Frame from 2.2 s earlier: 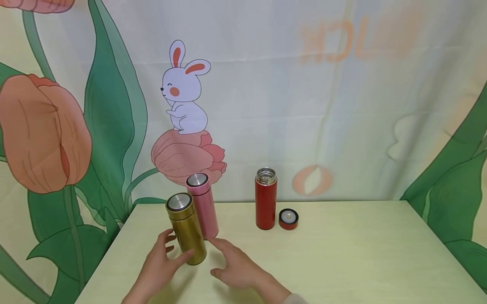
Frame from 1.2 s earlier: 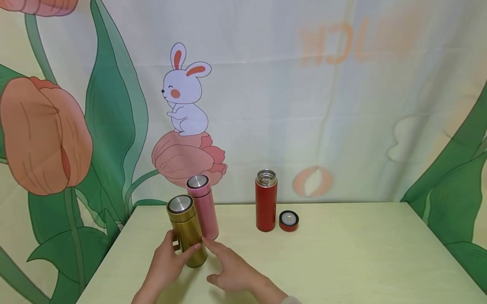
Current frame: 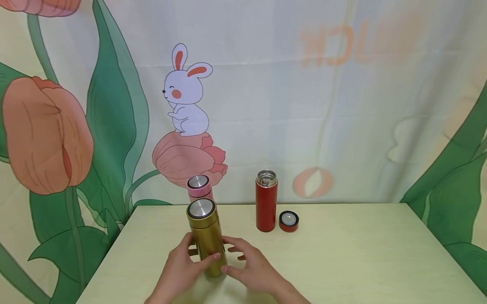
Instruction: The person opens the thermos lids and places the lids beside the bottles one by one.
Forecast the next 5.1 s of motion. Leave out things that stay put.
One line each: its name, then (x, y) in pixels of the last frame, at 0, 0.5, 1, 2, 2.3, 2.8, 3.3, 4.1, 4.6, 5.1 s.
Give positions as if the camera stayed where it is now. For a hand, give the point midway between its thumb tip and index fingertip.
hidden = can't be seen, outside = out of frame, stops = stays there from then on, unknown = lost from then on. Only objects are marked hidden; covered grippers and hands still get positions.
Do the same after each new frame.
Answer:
gold thermos bottle: (209, 245) (225, 248) (239, 251) (270, 257) (273, 259) (276, 261) stops
gold thermos lid with silver top: (202, 212) (220, 215) (236, 217) (269, 224) (274, 226) (278, 229) stops
left hand: (210, 231) (225, 233) (237, 236) (264, 245) (268, 246) (271, 249) (271, 250) (271, 243) (274, 243) (274, 244)
right hand: (219, 239) (230, 239) (241, 240) (266, 247) (269, 248) (271, 249) (270, 252) (272, 252) (279, 250) (281, 235)

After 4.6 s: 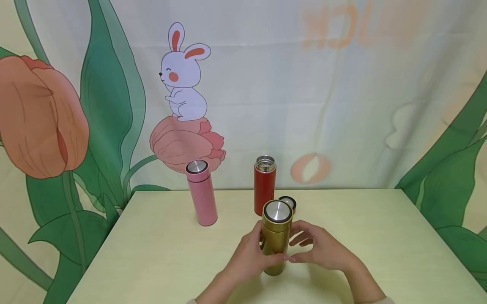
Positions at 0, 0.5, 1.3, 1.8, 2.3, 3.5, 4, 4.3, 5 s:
right hand: (276, 235) (279, 220) (263, 210) (263, 214) (266, 216) (264, 216) (265, 212) stops

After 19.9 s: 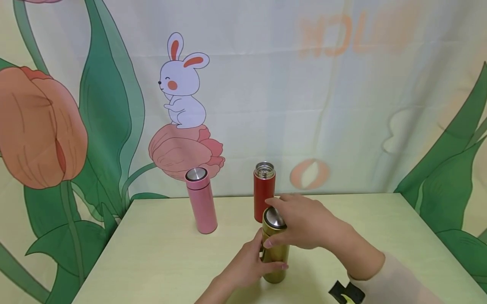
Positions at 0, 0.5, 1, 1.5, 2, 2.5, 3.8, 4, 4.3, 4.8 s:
right hand: (259, 214) (263, 221) (263, 220) (264, 222) (263, 220) (265, 221) (260, 212) (262, 217) (263, 223) (264, 224)

